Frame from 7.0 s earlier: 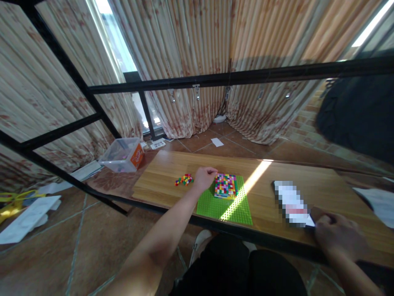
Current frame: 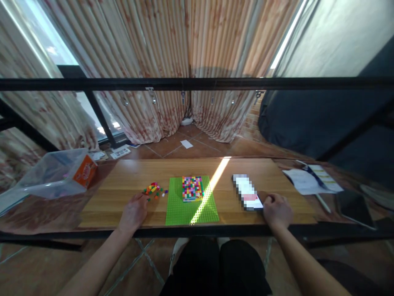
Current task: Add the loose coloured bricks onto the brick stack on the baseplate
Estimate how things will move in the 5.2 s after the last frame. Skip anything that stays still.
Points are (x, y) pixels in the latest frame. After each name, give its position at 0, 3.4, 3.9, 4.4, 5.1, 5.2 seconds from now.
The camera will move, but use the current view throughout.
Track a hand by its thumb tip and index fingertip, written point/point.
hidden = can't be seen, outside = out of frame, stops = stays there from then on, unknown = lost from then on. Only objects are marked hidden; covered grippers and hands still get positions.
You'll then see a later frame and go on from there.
small red brick: hidden (153, 183) (182, 175) (187, 176) stops
left hand: (146, 201)/(151, 199) (152, 187)/(156, 186) (180, 175)/(185, 174) (185, 178)/(190, 177) stops

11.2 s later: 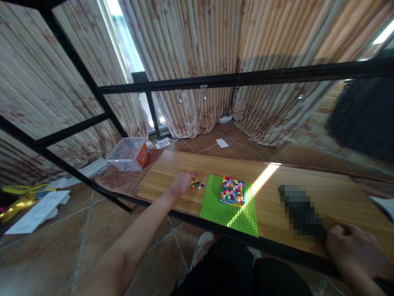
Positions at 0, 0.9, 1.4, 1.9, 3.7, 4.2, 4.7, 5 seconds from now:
small red brick: hidden hidden hidden hidden hidden (197, 173) (210, 175) (223, 178)
left hand: (193, 180)/(196, 183) (231, 177)/(236, 177) (232, 179)/(236, 179) (231, 179)/(234, 180) (208, 179)/(211, 171) (195, 176)/(198, 176) (208, 177)/(211, 178) (222, 179)/(224, 178)

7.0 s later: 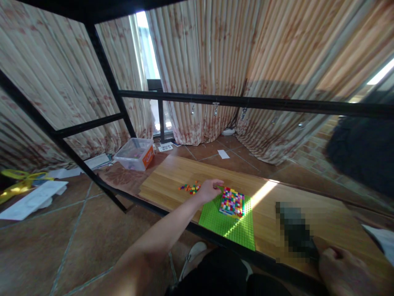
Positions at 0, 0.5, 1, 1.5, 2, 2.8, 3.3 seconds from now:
small toy brick: hidden (193, 182) (205, 183) (228, 189) stops
left hand: (219, 192)/(223, 184) (193, 183)/(197, 182) (205, 184)/(207, 186) (229, 190)/(229, 193) (227, 190)/(230, 190) (228, 191)/(231, 187) (205, 184)/(209, 181)

